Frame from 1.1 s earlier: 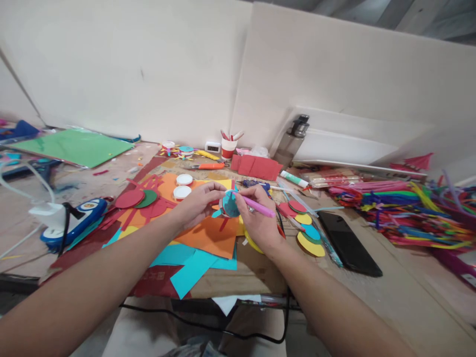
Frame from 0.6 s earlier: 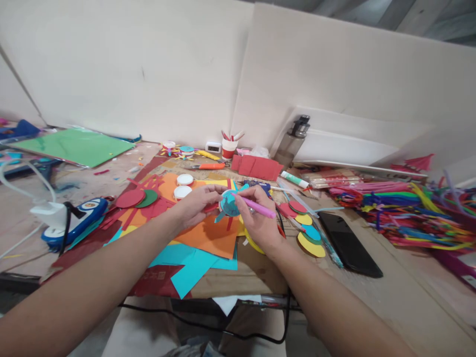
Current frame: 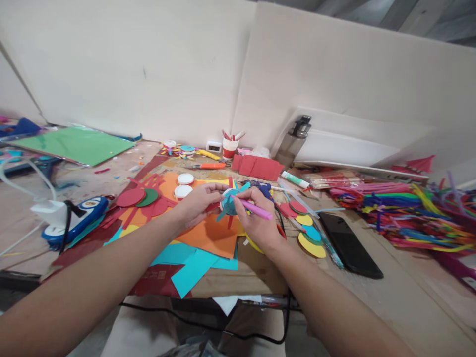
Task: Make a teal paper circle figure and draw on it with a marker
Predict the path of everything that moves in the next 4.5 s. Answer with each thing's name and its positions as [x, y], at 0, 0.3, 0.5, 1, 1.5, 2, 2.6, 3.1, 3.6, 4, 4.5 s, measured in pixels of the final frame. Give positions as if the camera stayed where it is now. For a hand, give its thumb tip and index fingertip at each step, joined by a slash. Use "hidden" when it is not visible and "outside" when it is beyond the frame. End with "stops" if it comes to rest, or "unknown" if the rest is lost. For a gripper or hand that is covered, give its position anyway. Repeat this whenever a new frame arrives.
left hand: [232, 198]/[232, 191] [231, 197]/[232, 191] [231, 196]/[232, 191] [230, 198]/[231, 191] [231, 198]/[231, 191] [231, 199]/[231, 191] [231, 198]/[231, 192] [230, 200]/[231, 192] [232, 199]/[232, 192] [233, 196]/[230, 192] [226, 193]/[223, 187]

